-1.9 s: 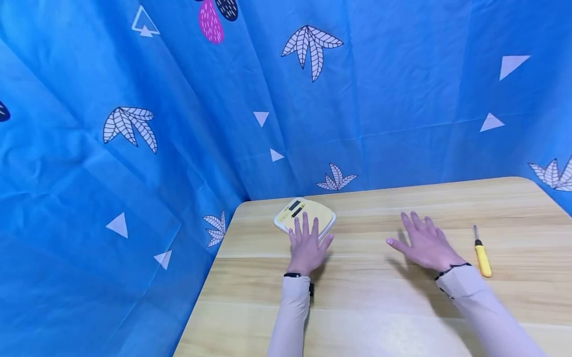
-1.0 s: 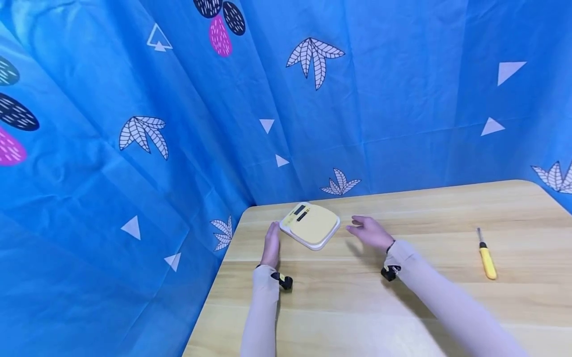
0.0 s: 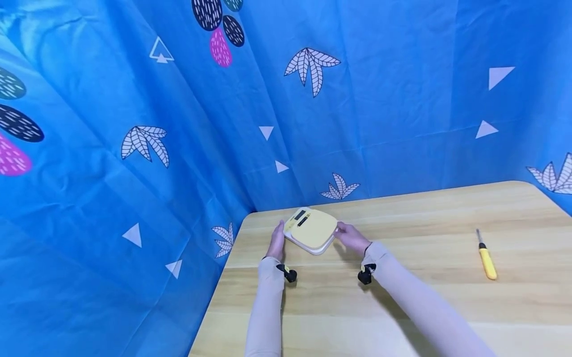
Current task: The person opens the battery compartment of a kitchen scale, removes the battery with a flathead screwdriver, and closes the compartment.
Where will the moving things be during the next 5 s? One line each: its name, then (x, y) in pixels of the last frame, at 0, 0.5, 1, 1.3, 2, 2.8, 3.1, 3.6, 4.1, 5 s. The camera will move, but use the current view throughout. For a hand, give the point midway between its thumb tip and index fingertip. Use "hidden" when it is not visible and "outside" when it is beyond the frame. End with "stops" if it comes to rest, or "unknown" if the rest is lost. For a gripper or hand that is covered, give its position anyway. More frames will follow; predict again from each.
yellow and white kitchen scale: (311, 230) (317, 233) (326, 238) (326, 239) (328, 240) (340, 249) (342, 249) (343, 249) (350, 255) (361, 257)
left hand: (278, 221) (285, 227) (291, 233) (292, 231) (296, 237) (308, 262) (311, 272) (312, 277) (328, 290) (329, 271)
right hand: (330, 229) (339, 229) (349, 233) (351, 240) (346, 248) (360, 249) (362, 247) (364, 247) (370, 238) (387, 232)

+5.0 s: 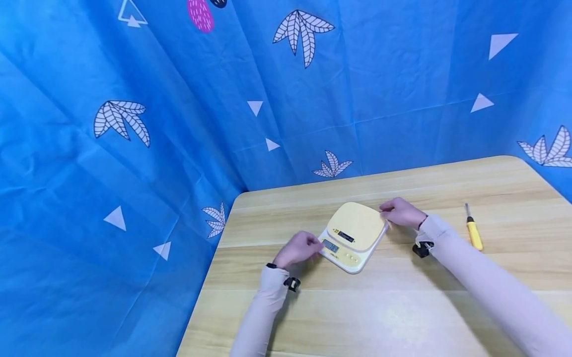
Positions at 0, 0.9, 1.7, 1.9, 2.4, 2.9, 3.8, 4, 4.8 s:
yellow and white kitchen scale: (353, 236) (352, 237) (359, 239) (362, 239) stops
left hand: (321, 250) (321, 242) (332, 255) (337, 259) (342, 261) (339, 256) (329, 236) (331, 235) (339, 234)
right hand: (378, 211) (377, 224) (376, 213) (376, 210) (376, 208) (379, 210) (389, 228) (388, 229) (384, 230)

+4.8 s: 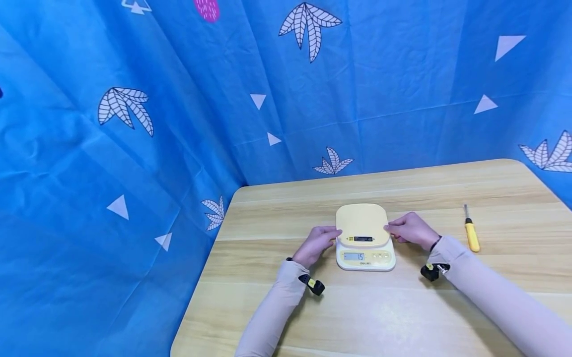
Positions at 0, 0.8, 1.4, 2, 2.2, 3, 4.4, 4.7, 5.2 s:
yellow and white kitchen scale: (364, 236) (363, 232) (360, 219) (360, 209) (360, 210) (362, 230) (365, 240) stops
left hand: (338, 231) (334, 229) (331, 214) (330, 212) (330, 215) (331, 237) (332, 253) stops
right hand: (383, 228) (383, 220) (385, 208) (386, 208) (386, 214) (390, 236) (391, 255) (390, 256) (395, 247)

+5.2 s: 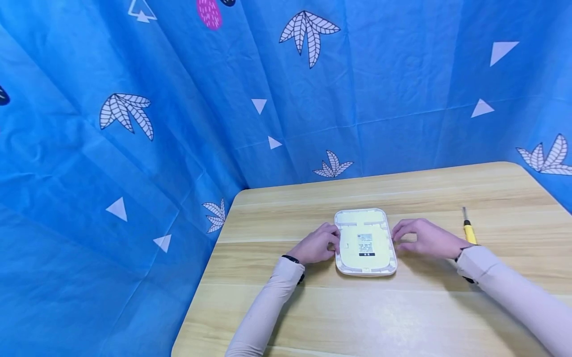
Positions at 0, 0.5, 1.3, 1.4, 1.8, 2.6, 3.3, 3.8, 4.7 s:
small white battery cover: (352, 242) (352, 242) (352, 242) (352, 242) (352, 242) (353, 249) (357, 251) (365, 254) (372, 253)
left hand: (332, 254) (330, 229) (331, 211) (333, 211) (336, 214) (327, 224) (323, 235) (325, 246) (331, 257)
right hand: (393, 248) (398, 245) (392, 256) (392, 257) (390, 259) (394, 253) (397, 239) (394, 232) (385, 223)

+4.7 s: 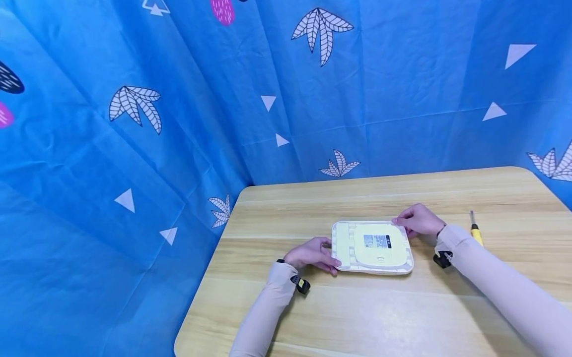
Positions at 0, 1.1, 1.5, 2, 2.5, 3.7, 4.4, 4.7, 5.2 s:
left hand: (337, 257) (333, 237) stops
right hand: (392, 224) (393, 224) (393, 225) (392, 222) (381, 250) (386, 264) (385, 264) (380, 262) (381, 251)

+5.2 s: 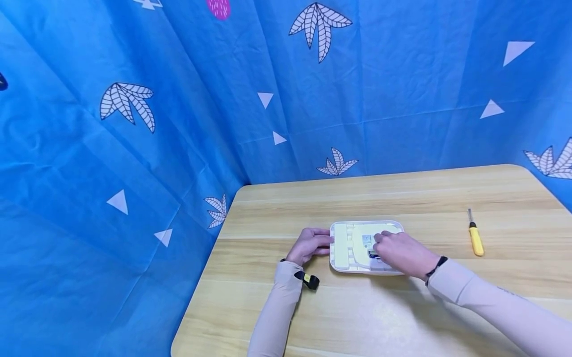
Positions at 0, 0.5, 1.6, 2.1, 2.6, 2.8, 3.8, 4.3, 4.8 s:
small white battery cover: (377, 246) (376, 242) (428, 249) (436, 263) (438, 267) stops
right hand: (381, 252) (383, 248) (433, 252) (443, 268) (450, 273) (450, 273) (451, 275) (462, 262) (487, 240)

